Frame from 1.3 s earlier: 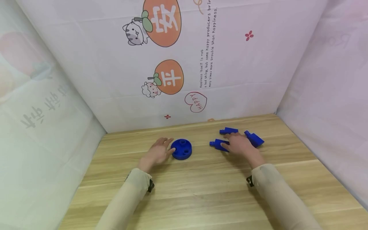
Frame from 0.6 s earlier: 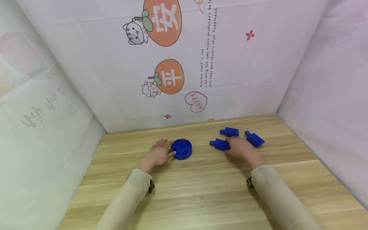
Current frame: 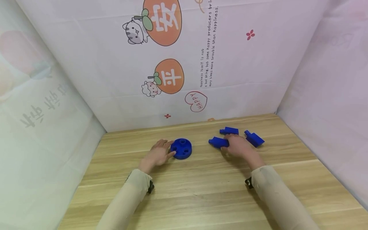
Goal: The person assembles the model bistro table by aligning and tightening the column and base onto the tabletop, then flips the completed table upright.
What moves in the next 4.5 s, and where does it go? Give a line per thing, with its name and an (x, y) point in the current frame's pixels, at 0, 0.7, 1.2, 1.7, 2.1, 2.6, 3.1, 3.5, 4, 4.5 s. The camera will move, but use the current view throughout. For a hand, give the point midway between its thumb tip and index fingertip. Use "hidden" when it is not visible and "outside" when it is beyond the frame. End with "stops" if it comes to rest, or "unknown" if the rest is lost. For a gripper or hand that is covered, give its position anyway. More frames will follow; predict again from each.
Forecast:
blue plastic leg with threaded tip: (219, 142) (217, 140) (213, 139) (205, 139) (198, 140) (192, 142) (189, 146) (187, 146) (186, 147) (183, 147)
right hand: (226, 143) (221, 137) (217, 138) (210, 138) (202, 139) (196, 141) (191, 144) (188, 144) (190, 147) (186, 146)

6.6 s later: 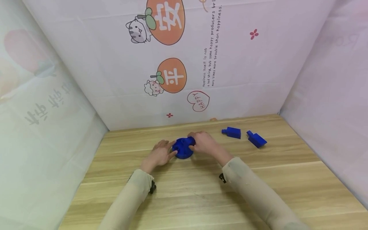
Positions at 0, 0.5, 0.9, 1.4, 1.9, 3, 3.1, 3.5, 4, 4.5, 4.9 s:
blue plastic leg with threaded tip: (189, 144) (190, 146) (189, 146) (188, 147) (188, 147) (186, 148) (185, 148) (183, 148) (181, 148) stops
right hand: (192, 142) (190, 144) (193, 145) (192, 146) (196, 144) (215, 140) (216, 139) (221, 137) (223, 137) (223, 138) (226, 136)

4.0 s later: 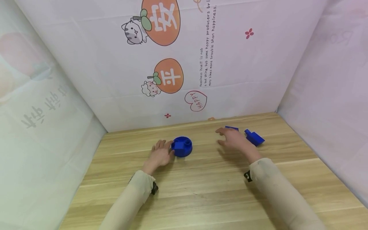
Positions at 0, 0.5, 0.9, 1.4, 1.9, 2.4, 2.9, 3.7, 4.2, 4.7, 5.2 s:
blue plastic leg with threaded tip: (232, 128) (232, 128) (230, 130) (227, 132) (229, 131) (229, 131) (230, 131) (229, 131) (227, 129) (225, 128) (222, 130)
right hand: (220, 136) (221, 137) (224, 135) (228, 132) (232, 130) (236, 130) (237, 131) (237, 134) (234, 128) (230, 127) (227, 128)

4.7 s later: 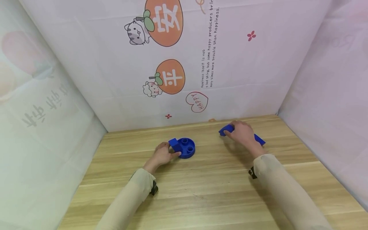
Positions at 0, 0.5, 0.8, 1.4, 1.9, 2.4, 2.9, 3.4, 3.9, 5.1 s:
blue plastic leg with threaded tip: (227, 130) (223, 131) (221, 132) (216, 133) (212, 133) (206, 135) (200, 138) (196, 141) (193, 143) (189, 145)
right hand: (231, 128) (228, 129) (226, 130) (221, 131) (217, 132) (211, 134) (204, 138) (200, 141) (196, 143) (192, 145)

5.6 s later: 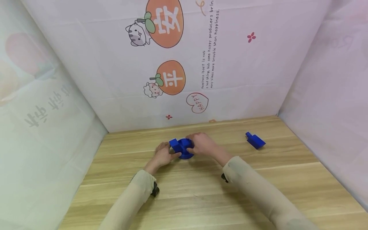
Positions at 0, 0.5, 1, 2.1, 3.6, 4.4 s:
right hand: (190, 143) (191, 140) (194, 140) (193, 144) (199, 143) (220, 141)

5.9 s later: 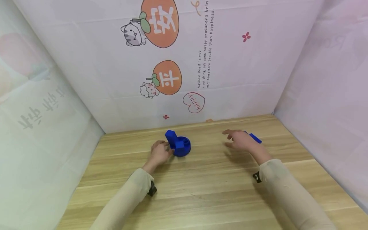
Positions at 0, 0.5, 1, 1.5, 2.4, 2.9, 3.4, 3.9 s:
blue plastic leg with threaded tip: (171, 137) (173, 135) (173, 135) (174, 134) (178, 134) stops
blue plastic leg with threaded tip: (179, 146) (178, 147) (176, 147) (174, 146) stops
blue plastic leg with threaded tip: (255, 138) (255, 138) (255, 138) (255, 138) (255, 138) (247, 138) stops
right hand: (228, 138) (229, 138) (231, 138) (232, 138) (245, 135) (250, 134) (258, 141) (257, 142)

